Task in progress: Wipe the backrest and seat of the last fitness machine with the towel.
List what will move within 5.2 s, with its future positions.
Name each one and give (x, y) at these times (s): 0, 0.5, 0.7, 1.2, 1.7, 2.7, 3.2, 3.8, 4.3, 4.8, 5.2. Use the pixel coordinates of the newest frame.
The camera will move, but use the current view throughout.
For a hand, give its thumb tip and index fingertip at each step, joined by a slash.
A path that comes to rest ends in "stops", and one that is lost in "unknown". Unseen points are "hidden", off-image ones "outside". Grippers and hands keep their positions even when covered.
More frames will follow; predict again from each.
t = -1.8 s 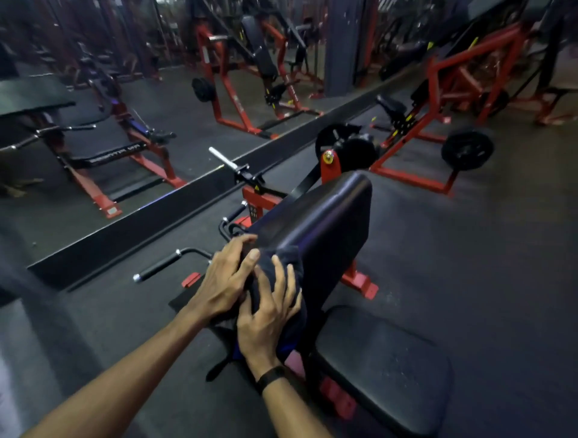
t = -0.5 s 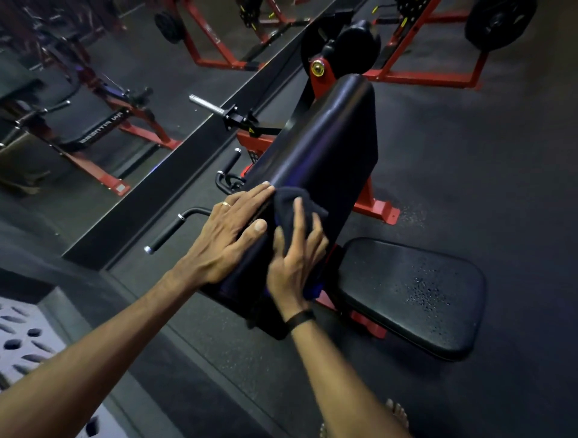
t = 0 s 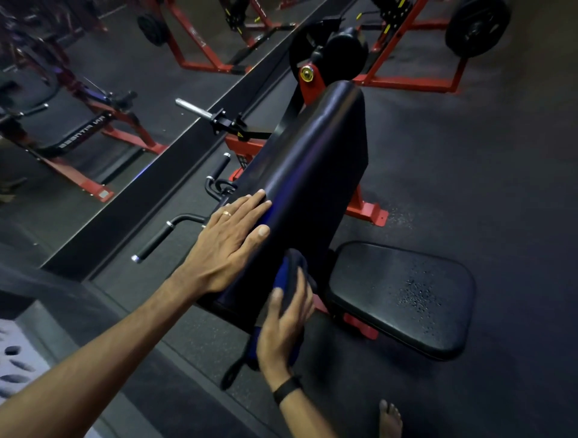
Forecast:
dark grey and blue towel: (285, 298) (331, 219) (312, 280) (341, 172) (323, 184) (363, 141) (343, 149) (360, 194) (347, 126) (354, 105) (371, 121)
left hand: (264, 226)/(269, 201) (277, 238)/(272, 197) (300, 200)/(292, 168) (311, 162)/(296, 137) (314, 173)/(313, 145) (336, 144)/(327, 117) (338, 134)/(327, 117) (341, 134)/(330, 115) (341, 134)/(330, 116) (336, 130)/(319, 115) (336, 83)/(318, 104)
right hand: (279, 287)/(295, 268) (328, 209)/(342, 206) (314, 258)/(330, 260) (346, 157)/(356, 157) (318, 179)/(329, 168) (365, 129)/(374, 133) (335, 145)/(345, 136) (365, 177)/(365, 180) (346, 116)/(354, 107) (341, 96)/(344, 79) (361, 92)/(354, 105)

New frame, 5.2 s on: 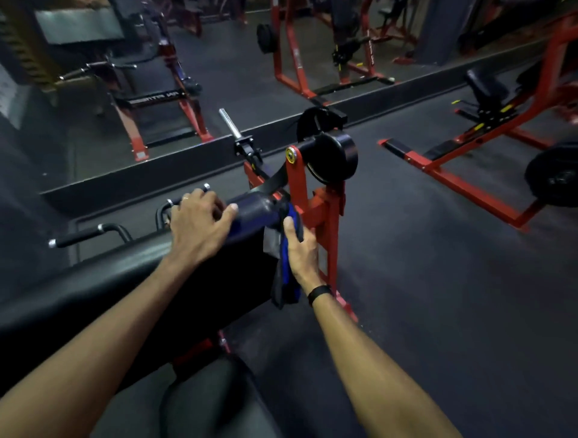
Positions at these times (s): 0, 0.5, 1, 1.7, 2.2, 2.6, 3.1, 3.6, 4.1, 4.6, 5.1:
dark grey and blue towel: (287, 255) (291, 295) (287, 264) (252, 231) (268, 215) (263, 211) (276, 292) outside outside outside outside
left hand: (236, 203)/(220, 212) (249, 197)/(231, 205) (249, 200)/(233, 208) (250, 197)/(242, 202) (242, 202)/(235, 204) (240, 190)/(233, 202) (260, 275)/(243, 286) outside outside outside outside
right hand: (288, 219)/(282, 225) (292, 263)/(287, 273) (289, 229)/(283, 235) (250, 197)/(253, 205) (263, 183)/(254, 184) (233, 189)/(229, 188) (264, 279)/(247, 272) outside outside outside outside/(170, 416)

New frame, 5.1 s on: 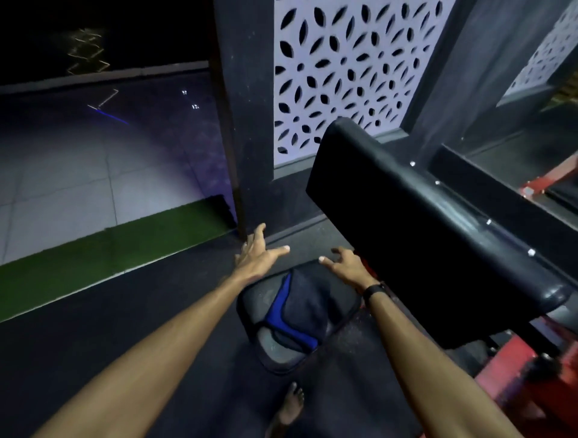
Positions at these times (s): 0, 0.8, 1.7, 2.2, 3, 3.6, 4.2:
dark grey and blue towel: (303, 312) (299, 310) (285, 345) (277, 360) (309, 336) (301, 347) (334, 290)
left hand: (290, 247)/(262, 225) (283, 277)/(278, 268) (279, 276)/(276, 275) stops
right hand: (317, 260)/(331, 253) (282, 282)/(309, 277) (286, 321)/(307, 307) (271, 329)/(295, 326) (320, 305)/(346, 318) (310, 315)/(333, 323) (328, 264)/(338, 269)

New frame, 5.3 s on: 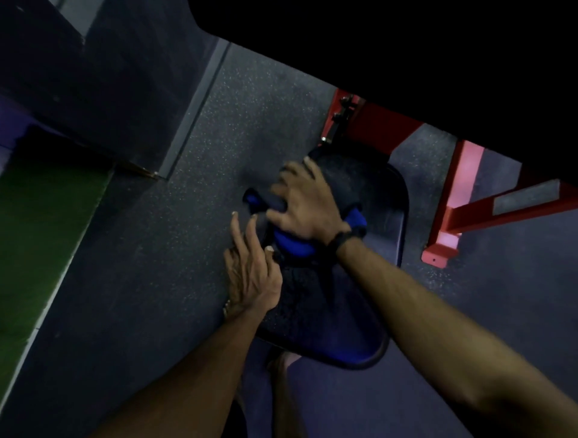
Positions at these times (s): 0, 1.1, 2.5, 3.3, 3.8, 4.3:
dark grey and blue towel: (303, 224) (352, 356) (342, 242) (314, 268) (366, 200) (381, 242)
left hand: (269, 247)/(255, 216) (266, 238)/(264, 251) (260, 238)/(266, 266) (260, 238)/(263, 259) (258, 237)/(265, 265) (258, 235)/(265, 266)
right hand: (271, 209)/(282, 197) (347, 371)/(311, 356) (319, 225)/(332, 190) (298, 257)/(304, 217) (359, 181)/(377, 155) (376, 221)/(397, 197)

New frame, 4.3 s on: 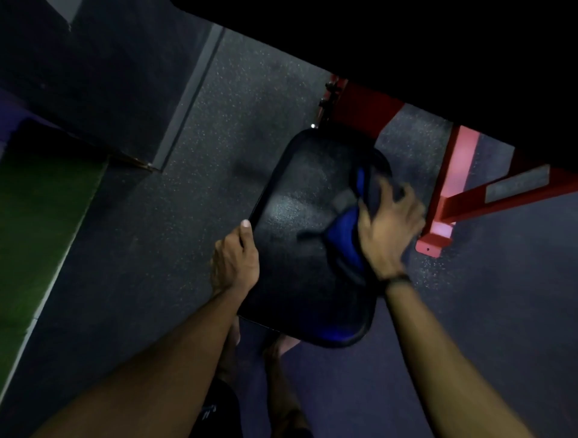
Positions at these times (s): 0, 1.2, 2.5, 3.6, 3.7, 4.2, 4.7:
dark grey and blue towel: (366, 226) (328, 277) (326, 310) (264, 284) (288, 321) (239, 289) (290, 238)
left hand: (243, 219)/(250, 249) (245, 221)/(250, 248) (246, 220)/(253, 243) (211, 224)/(232, 233) (215, 229)/(239, 239) (179, 235)/(208, 248) (231, 238)/(242, 247)
right hand: (360, 204)/(381, 181) (316, 268)/(329, 230) (320, 306)/(322, 261) (241, 289)/(246, 251) (262, 326)/(263, 285) (226, 290)/(221, 257) (288, 230)/(303, 201)

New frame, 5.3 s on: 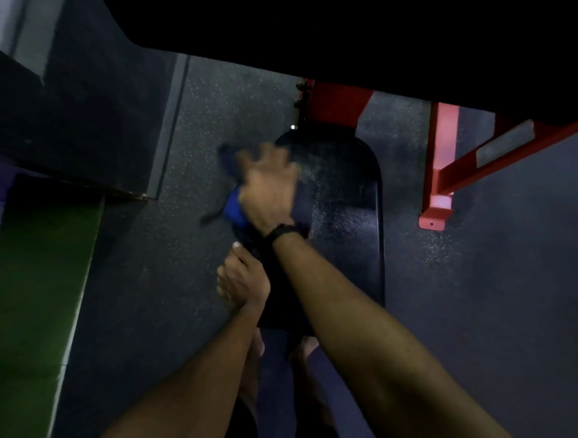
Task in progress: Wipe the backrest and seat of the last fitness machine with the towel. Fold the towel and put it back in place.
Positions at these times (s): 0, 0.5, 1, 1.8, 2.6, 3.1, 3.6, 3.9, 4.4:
dark grey and blue towel: (262, 194) (349, 177) (352, 204) (264, 302) (234, 269) hidden hidden hidden hidden
left hand: (234, 244)/(245, 259) (232, 239)/(251, 262) (232, 238)/(249, 258) (230, 270)/(233, 289) unknown
right hand: (255, 187)/(248, 162) (353, 166)/(369, 138) (354, 197)/(360, 163) (254, 300)/(263, 261) (180, 223)/(297, 17) unknown

